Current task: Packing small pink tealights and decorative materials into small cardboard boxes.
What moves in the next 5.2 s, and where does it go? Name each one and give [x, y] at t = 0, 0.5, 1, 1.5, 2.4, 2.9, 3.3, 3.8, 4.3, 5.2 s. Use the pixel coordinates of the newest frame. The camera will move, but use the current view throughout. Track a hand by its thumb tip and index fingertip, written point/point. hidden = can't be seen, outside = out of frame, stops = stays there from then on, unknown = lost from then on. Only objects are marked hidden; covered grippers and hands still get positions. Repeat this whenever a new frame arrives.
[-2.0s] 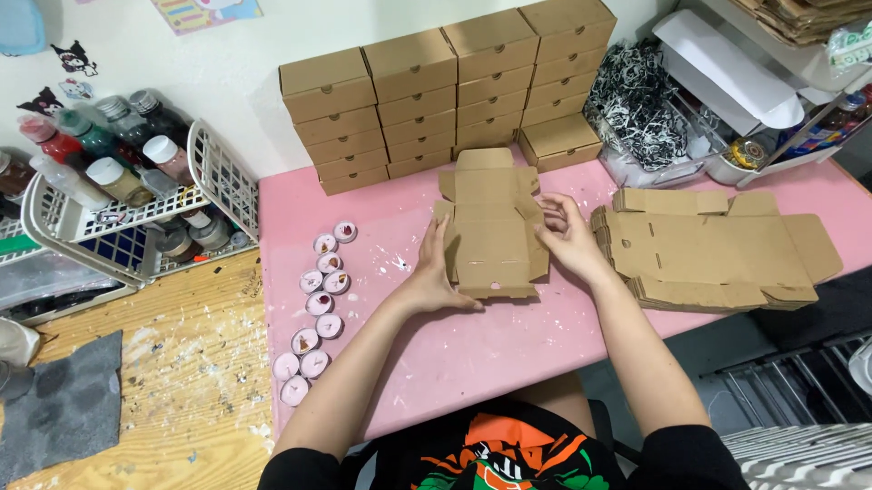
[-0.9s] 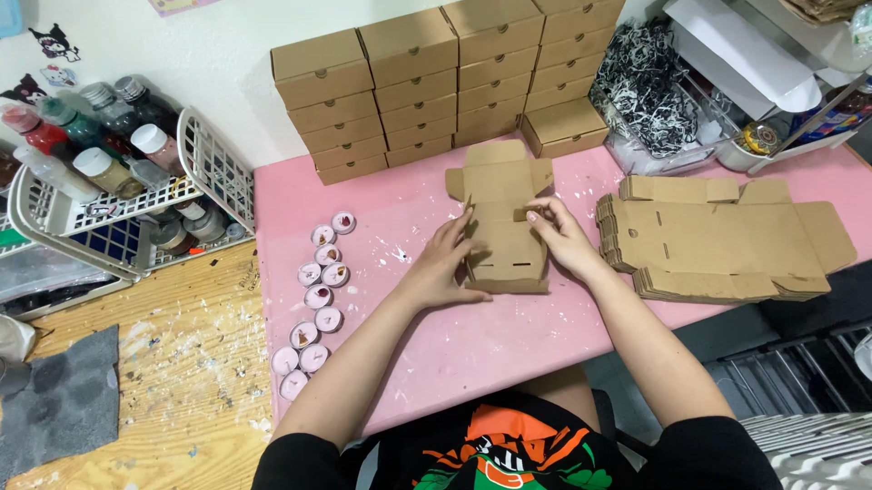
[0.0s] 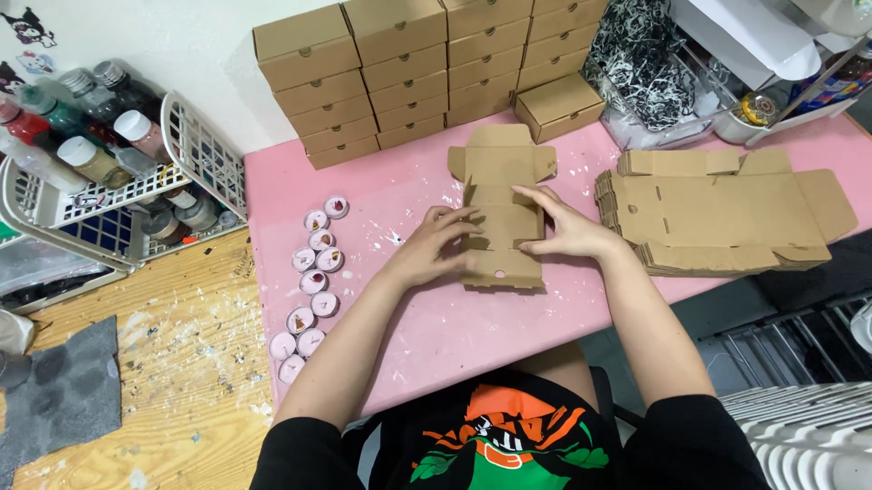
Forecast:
brown cardboard box: [501, 215] [502, 204] [501, 199] [496, 191] [492, 185] [492, 184] [489, 190] [490, 193] [492, 191] [495, 186]
pink tealight: [324, 304] [324, 304] [324, 304] [324, 304] [357, 268] [381, 263] stops
pink tealight: [292, 369] [292, 369] [292, 369] [292, 369] [330, 328] [346, 311] stops
pink tealight: [311, 342] [311, 342] [311, 342] [311, 342] [349, 304] [365, 288] [368, 293] stops
pink tealight with brown topping: [301, 320] [301, 320] [301, 320] [301, 320] [336, 281] [351, 264] [358, 265] stops
pink tealight with brown topping: [330, 260] [330, 260] [330, 260] [330, 260] [343, 246] [350, 238] [357, 239] stops
pink tealight with brown topping: [322, 240] [322, 240] [322, 240] [322, 240] [321, 237] [332, 225] [349, 218] stops
left hand: [474, 265]/[480, 232] [481, 245]/[468, 211] [482, 252]/[472, 237] [477, 249]/[469, 225] [350, 266]/[320, 247] [304, 228]/[305, 215] [427, 209]/[415, 183] [476, 207]/[462, 186] [470, 201]/[459, 177] [646, 121]/[649, 67]
right hand: [522, 253]/[511, 188] [525, 259]/[513, 192] [521, 258]/[523, 244] [518, 249]/[518, 236] [508, 244]/[509, 230] [508, 245]/[510, 230] [519, 244]/[513, 219] [510, 249]/[510, 208] [629, 133]/[621, 120] [700, 75]/[697, 63]

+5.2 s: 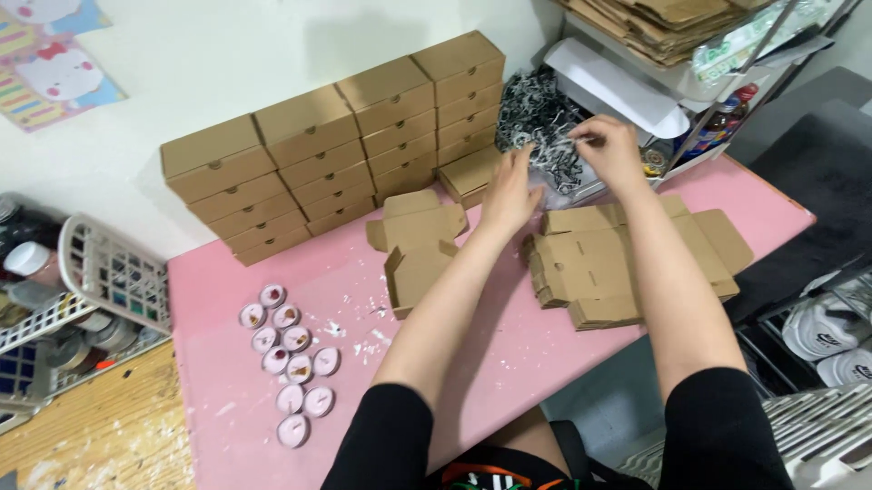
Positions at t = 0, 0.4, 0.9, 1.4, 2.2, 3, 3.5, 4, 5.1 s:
brown cardboard box: [416, 256] [416, 256] [416, 256] [416, 256] [416, 256] [408, 264] [404, 264] [399, 257] [362, 325]
bunch of black and white shredded paper: [556, 147] [570, 136] [505, 124] [420, 190] [403, 302] [403, 289] [403, 286] [401, 279] [365, 338]
left hand: [544, 187]/[533, 143] [555, 141]/[554, 131] [502, 126]/[510, 119] [424, 170]/[436, 162] [408, 298]/[414, 254] [435, 293]/[427, 297] [430, 291]/[427, 277] [430, 299]/[431, 287] [393, 259]/[376, 232]
right hand: [578, 141]/[572, 133] [566, 167]/[569, 153] [577, 167]/[577, 131] [563, 148]/[565, 127] [442, 279]/[426, 256] [529, 147]/[524, 144] [543, 167]/[558, 144] [523, 190]/[526, 157] [450, 210]/[451, 196]

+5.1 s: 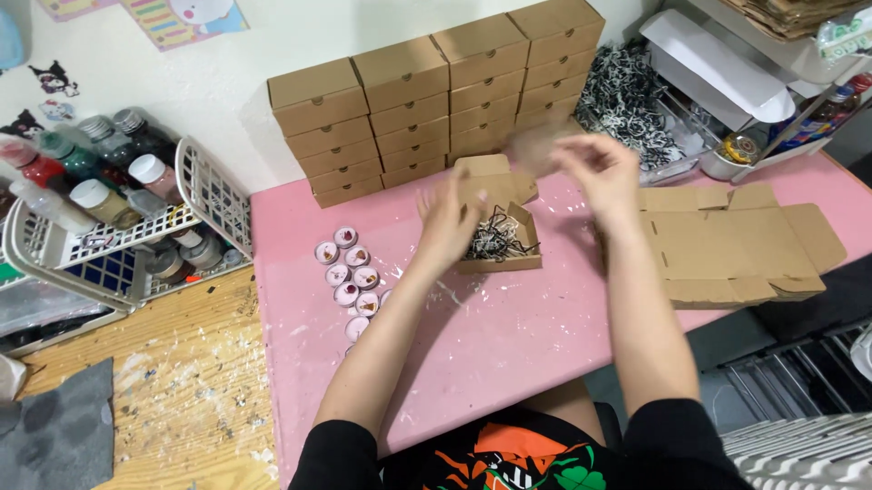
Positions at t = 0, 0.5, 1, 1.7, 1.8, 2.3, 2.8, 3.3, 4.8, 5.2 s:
small clear plastic bag: [540, 147] [490, 237] [478, 232] [469, 234] [464, 226] [412, 203] [420, 225] [465, 279] [492, 239] [494, 247]
pink tealight: [394, 299] [394, 299] [394, 299] [394, 299] [394, 299] [394, 299] [418, 282] [469, 205] [507, 239] [505, 247]
left hand: [487, 198]/[470, 171] [486, 231]/[488, 212] [470, 229]/[467, 220] [458, 216]/[457, 214] [444, 207]/[443, 206] [401, 182]/[394, 182] [422, 203]/[413, 196] [464, 243]/[463, 235] [465, 238]/[457, 223] [480, 251]/[454, 211]
right hand: [556, 156]/[559, 142] [499, 232]/[503, 197] [493, 238]/[484, 199] [491, 251]/[480, 225] [479, 273]/[476, 272] [418, 326]/[413, 300] [420, 302]/[419, 268] [484, 221]/[461, 191] [517, 241]/[514, 226] [520, 246]/[523, 244]

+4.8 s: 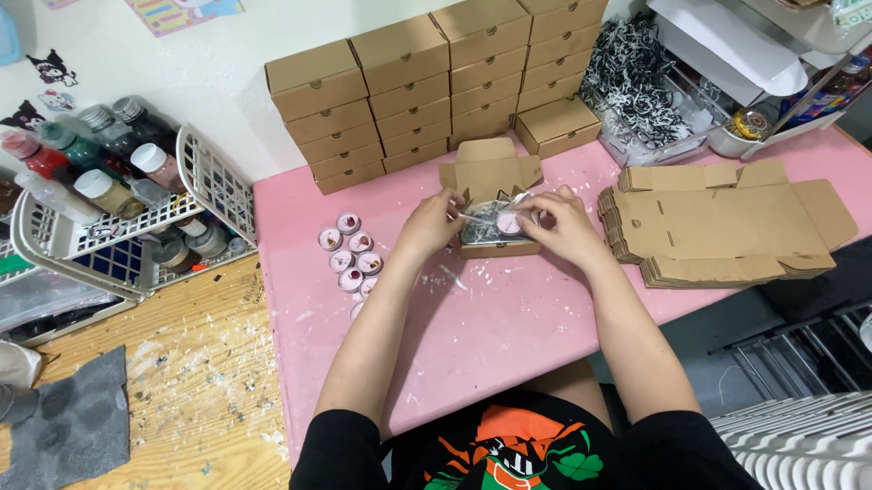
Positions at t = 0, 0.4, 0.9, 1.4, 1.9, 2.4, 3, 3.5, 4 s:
brown cardboard box: [495, 204] [495, 208] [498, 211] [504, 225] [500, 219] [500, 222] [493, 216] [488, 203] [498, 144]
left hand: [466, 222]/[459, 207] [481, 235]/[455, 195] [488, 270]/[461, 203] [495, 264]/[443, 197] [494, 255]/[446, 200] [491, 251]/[451, 202] [476, 232]/[457, 204] [481, 230]/[466, 205] [482, 169]/[476, 152]
right hand: [519, 225]/[516, 210] [522, 230]/[525, 227] [539, 204]/[533, 203] [544, 203]/[551, 184] [515, 228]/[523, 204] [533, 203]/[531, 202] [521, 227]/[517, 199] [517, 225]/[510, 206] [529, 179]/[518, 148]

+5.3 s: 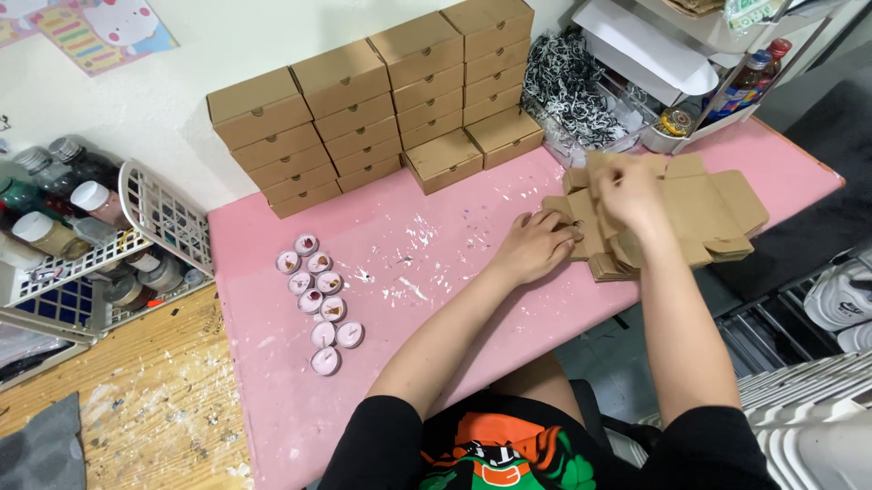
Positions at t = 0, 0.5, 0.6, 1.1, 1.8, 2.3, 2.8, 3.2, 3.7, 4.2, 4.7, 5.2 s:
brown cardboard box: [668, 207] [455, 191] [457, 203] [457, 201] [463, 233] [448, 231] [441, 223] [442, 239] [456, 234] [451, 198] [455, 219] [454, 212]
left hand: [569, 247]/[578, 236] [390, 226]/[401, 211] [383, 230]/[399, 219] [464, 284]/[398, 210] [450, 272]/[440, 237] [426, 280]/[402, 247] [391, 250]/[385, 249] [391, 243]/[384, 240] [453, 320]/[418, 227] [420, 250]/[386, 226] [426, 254]/[422, 241] [433, 255]/[399, 221]
right hand: [604, 176]/[601, 181] [470, 258]/[462, 246] [459, 278]/[454, 266] [504, 215]/[516, 175] [502, 210]/[481, 202] [519, 231]/[476, 206] [497, 233]/[481, 213] [492, 251]/[477, 225] [500, 224]/[485, 192] [469, 244]/[478, 198] [469, 244]/[467, 240] [483, 227]/[492, 190]

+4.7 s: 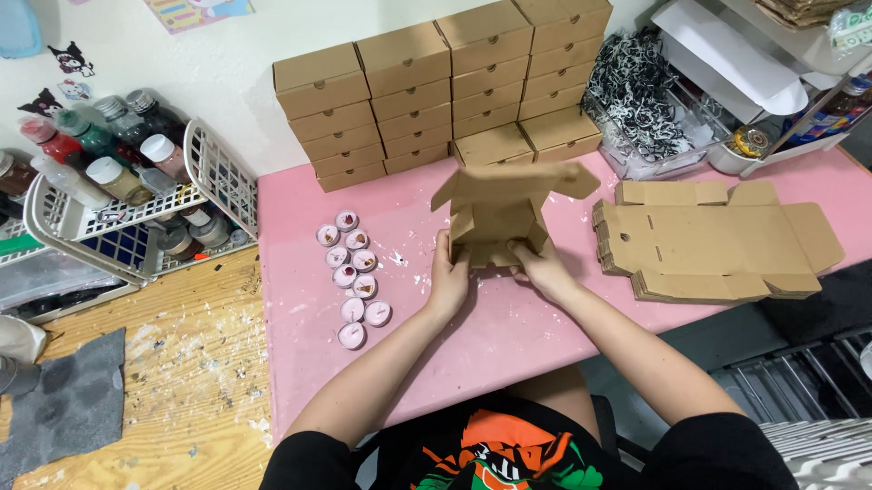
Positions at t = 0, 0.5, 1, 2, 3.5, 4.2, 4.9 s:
brown cardboard box: [499, 218] [499, 211] [502, 239] [509, 238] [515, 251] stops
bunch of black and white shredded paper: hidden hidden hidden hidden [596, 85] [520, 219] [517, 274]
left hand: [467, 249]/[465, 236] [475, 251]/[446, 213] [464, 233]/[462, 229] [473, 221]/[438, 192] [591, 91]/[602, 79] [514, 214]/[540, 193] [498, 280]/[499, 254]
right hand: [511, 245]/[509, 241] [530, 230]/[544, 193] [535, 223]/[546, 203] [599, 177]/[618, 153] [704, 143]/[698, 130] [651, 128]/[658, 111] [534, 273]/[516, 267]

